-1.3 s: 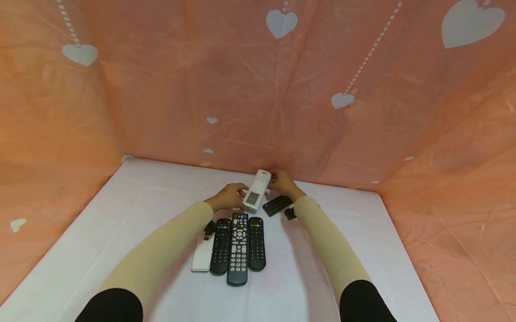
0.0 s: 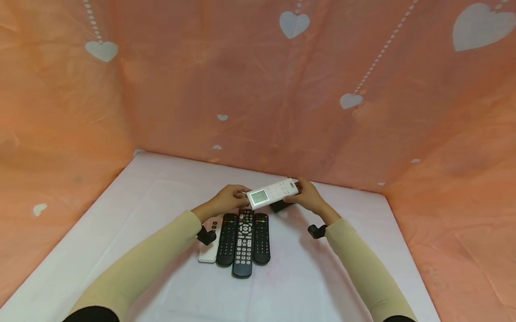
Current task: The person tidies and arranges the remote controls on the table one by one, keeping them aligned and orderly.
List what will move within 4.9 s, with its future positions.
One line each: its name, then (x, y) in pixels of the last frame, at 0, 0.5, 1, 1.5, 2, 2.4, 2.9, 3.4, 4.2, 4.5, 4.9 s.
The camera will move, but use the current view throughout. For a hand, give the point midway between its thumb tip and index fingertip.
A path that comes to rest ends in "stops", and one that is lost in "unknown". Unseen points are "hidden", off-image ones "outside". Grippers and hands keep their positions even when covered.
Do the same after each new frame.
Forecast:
white remote with display screen: (272, 192) (273, 192) (273, 197) (278, 210) (282, 230) (281, 237) (281, 239) stops
slim black rectangular remote: (282, 203) (282, 203) (282, 203) (282, 203) (282, 203) (282, 203) (282, 203) (282, 203) (282, 203) (282, 203) (291, 197)
left hand: (247, 197) (248, 196) (246, 193) (256, 194) (267, 208) (270, 215) (270, 218) (270, 220) (269, 204) stops
right hand: (283, 188) (286, 190) (294, 198) (290, 224) (287, 245) (285, 251) (285, 254) (284, 257) (302, 221) (305, 202) (302, 193)

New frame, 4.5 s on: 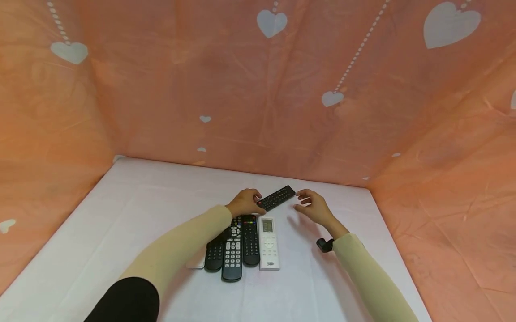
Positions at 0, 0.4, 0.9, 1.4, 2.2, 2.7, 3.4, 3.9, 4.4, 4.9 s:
slim black rectangular remote: (277, 199) (276, 198) (275, 197) (276, 196) (277, 200) (275, 200) (279, 206) (285, 218) (287, 231) (286, 240)
left hand: (261, 206) (259, 206) (260, 207) (258, 205) (259, 205) (255, 194) (256, 192) (267, 199) (275, 210) (277, 221)
right hand: (292, 201) (289, 192) (285, 192) (284, 191) (290, 196) (289, 201) (286, 211) (290, 228) (290, 243) (287, 254)

